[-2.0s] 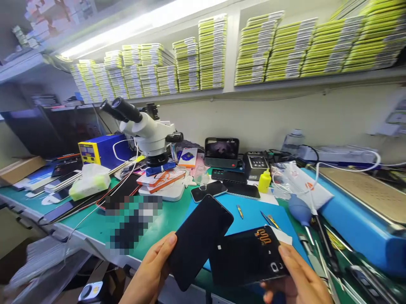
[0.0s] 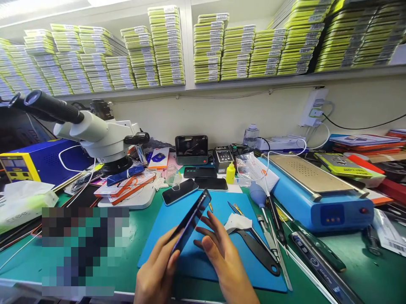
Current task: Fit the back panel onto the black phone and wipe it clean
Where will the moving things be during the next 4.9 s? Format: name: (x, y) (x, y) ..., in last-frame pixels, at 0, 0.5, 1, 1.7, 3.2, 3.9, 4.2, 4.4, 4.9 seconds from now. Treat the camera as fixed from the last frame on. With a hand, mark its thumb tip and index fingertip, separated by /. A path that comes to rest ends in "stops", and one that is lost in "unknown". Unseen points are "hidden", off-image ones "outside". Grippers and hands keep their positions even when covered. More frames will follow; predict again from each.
black phone: (189, 225) (205, 247) (209, 241) (210, 249) (209, 268) (198, 238) (192, 241) stops
black panel with orange flex cable: (192, 225) (205, 247) (209, 241) (211, 249) (210, 268) hidden hidden hidden hidden
left hand: (176, 252)/(182, 235) (195, 303)/(194, 264) (190, 273)/(197, 246) (187, 260)/(202, 248) (184, 257)/(195, 257) (188, 227)/(188, 223) (185, 224)/(183, 223) (183, 226)/(183, 224) (191, 262)/(187, 221)
right hand: (208, 232)/(205, 212) (212, 248)/(203, 221) (207, 253)/(207, 216) (226, 242)/(217, 236) (239, 270)/(232, 264) (240, 224)/(237, 223) (257, 223)/(257, 221) (254, 230)/(255, 228) (245, 230)/(238, 216)

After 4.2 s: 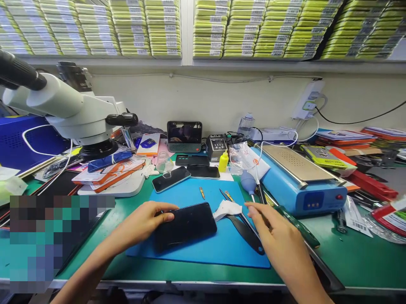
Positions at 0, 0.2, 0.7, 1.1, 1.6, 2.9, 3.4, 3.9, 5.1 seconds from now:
white cleaning wipe: (227, 209) (227, 209) (227, 209) (226, 205) (203, 230) hidden (137, 229) (139, 231) (132, 232)
black corded rotary pen tool: (261, 194) (261, 194) (261, 194) (261, 194) (261, 194) (261, 194) (261, 200) (265, 186) (251, 199)
left hand: (178, 210)/(175, 209) (176, 213)/(176, 209) (184, 245)/(180, 207) (179, 243)/(182, 211) (173, 245)/(179, 217) unknown
right hand: (253, 210)/(249, 206) (249, 215)/(247, 213) (239, 215)/(232, 202) (238, 201)/(241, 200) (221, 247)/(212, 236) (282, 213)/(282, 209) (259, 198)/(272, 204) (259, 183)/(253, 180) (250, 193)/(247, 190)

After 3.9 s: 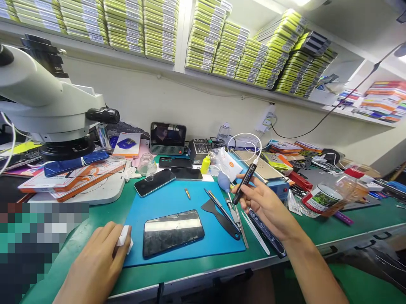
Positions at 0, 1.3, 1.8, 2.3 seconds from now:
white cleaning wipe: (125, 238) (110, 245) hidden hidden
black corded rotary pen tool: (244, 183) (226, 188) (224, 190) (221, 189)
left hand: (132, 236)/(123, 245) (123, 235)/(112, 250) unknown
right hand: (240, 181)/(234, 179) (233, 190)/(228, 187) (231, 192)/(227, 189) (230, 194)/(227, 188)

